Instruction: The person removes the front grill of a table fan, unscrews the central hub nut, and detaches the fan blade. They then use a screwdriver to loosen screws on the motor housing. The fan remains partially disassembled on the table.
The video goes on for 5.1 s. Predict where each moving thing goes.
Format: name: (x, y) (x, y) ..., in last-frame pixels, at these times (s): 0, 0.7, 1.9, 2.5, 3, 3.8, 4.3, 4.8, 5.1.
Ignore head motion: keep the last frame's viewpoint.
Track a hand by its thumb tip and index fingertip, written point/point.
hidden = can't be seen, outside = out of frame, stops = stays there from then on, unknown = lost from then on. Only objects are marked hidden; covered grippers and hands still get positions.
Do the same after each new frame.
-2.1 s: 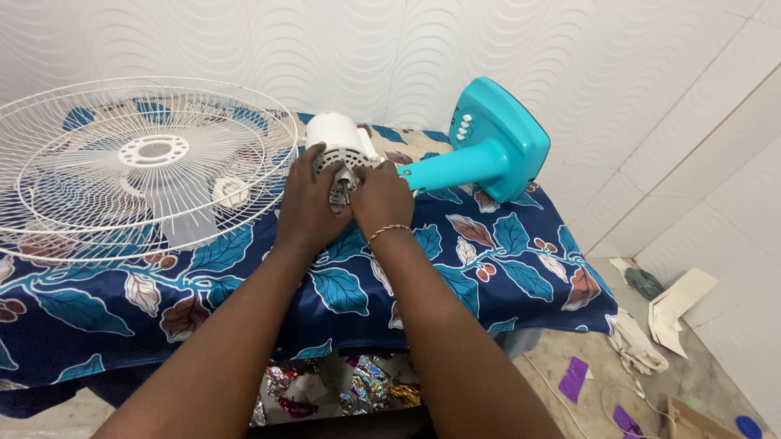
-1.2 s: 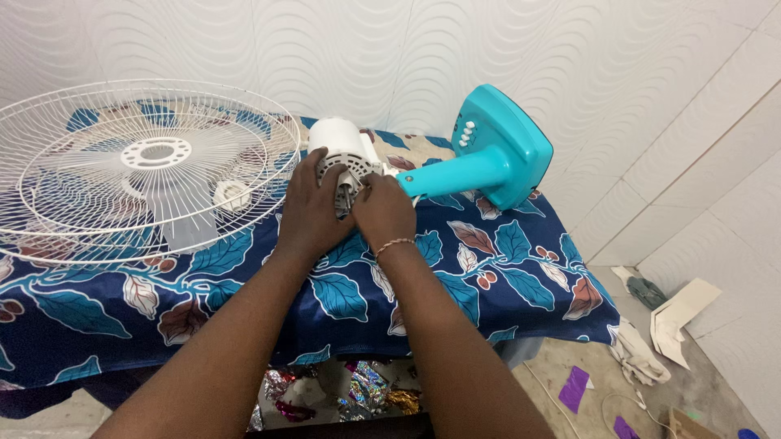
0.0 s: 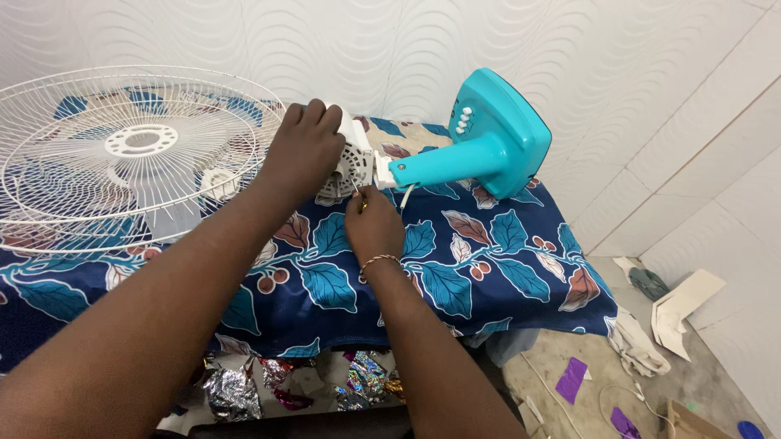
yellow-handled screwdriver: (362, 204) (362, 204) (365, 203) (356, 198) (446, 192) (448, 207) (456, 190) (434, 199) (371, 188)
left hand: (329, 154)/(327, 149) (326, 157)/(322, 147) (344, 197)/(337, 189) (333, 190)/(329, 196) (332, 187)/(327, 199) (328, 184)/(324, 193) (357, 143)/(358, 115) (350, 176)/(368, 151) (348, 176)/(367, 151)
right hand: (356, 195)/(360, 194) (355, 194)/(359, 193) (350, 192)/(362, 181) (344, 191)/(349, 186) (430, 185)/(435, 183) (438, 209)/(431, 203) (446, 198)/(446, 180) (424, 198)/(438, 163) (377, 198)/(369, 180)

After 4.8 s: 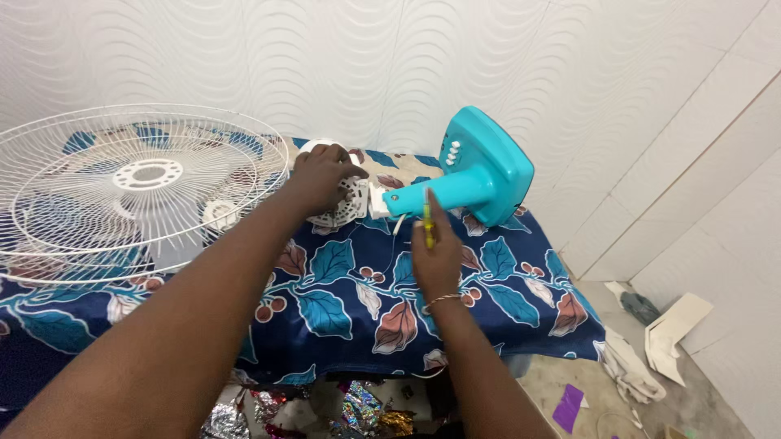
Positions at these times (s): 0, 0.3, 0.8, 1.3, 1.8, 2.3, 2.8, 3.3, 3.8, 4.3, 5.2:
yellow-handled screwdriver: (428, 223) (368, 211) (355, 218) (355, 220) (356, 221) (356, 223) (360, 235) (357, 231) (355, 227) (353, 223) (349, 245)
right hand: (419, 222)/(432, 188) (373, 221)/(366, 204) (361, 228)/(351, 212) (359, 214)/(350, 224) (359, 217)/(350, 223) (360, 216)/(349, 223) (356, 219)/(342, 215) (342, 218)/(341, 222) (345, 220)/(350, 216) (353, 212)/(351, 211) (344, 227)/(335, 227)

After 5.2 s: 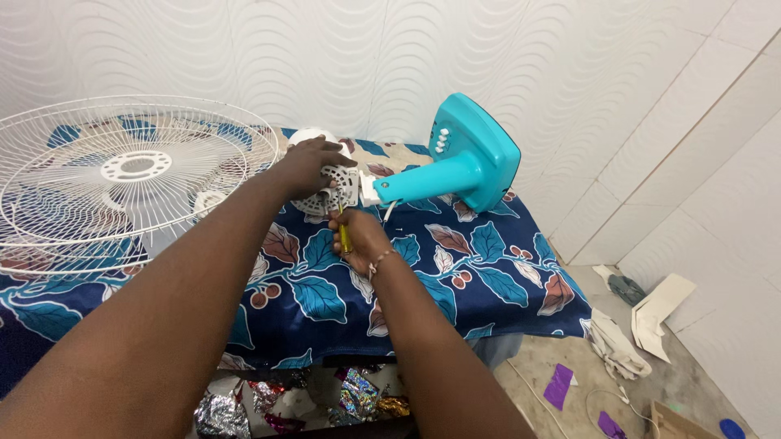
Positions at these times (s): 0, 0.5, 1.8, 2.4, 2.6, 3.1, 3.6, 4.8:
yellow-handled screwdriver: (343, 232) (352, 224) (346, 210) (344, 220) (343, 209) (343, 198) (342, 205) (346, 211)
right hand: (338, 214)/(329, 214) (343, 207)/(335, 208) (341, 207)/(343, 196) (341, 209)/(330, 210) (344, 199)/(332, 198) (336, 201)/(336, 191) (342, 207)/(334, 217) (337, 199)/(334, 199)

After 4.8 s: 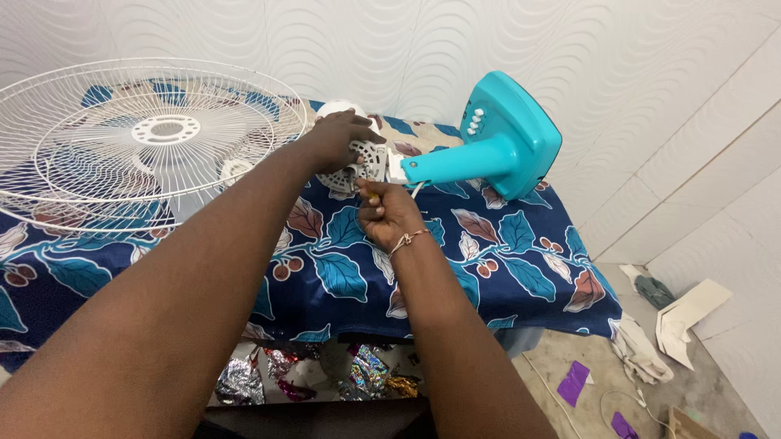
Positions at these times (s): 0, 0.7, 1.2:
right hand: (363, 183)/(360, 183) (368, 199)/(376, 194) (363, 197)/(355, 201)

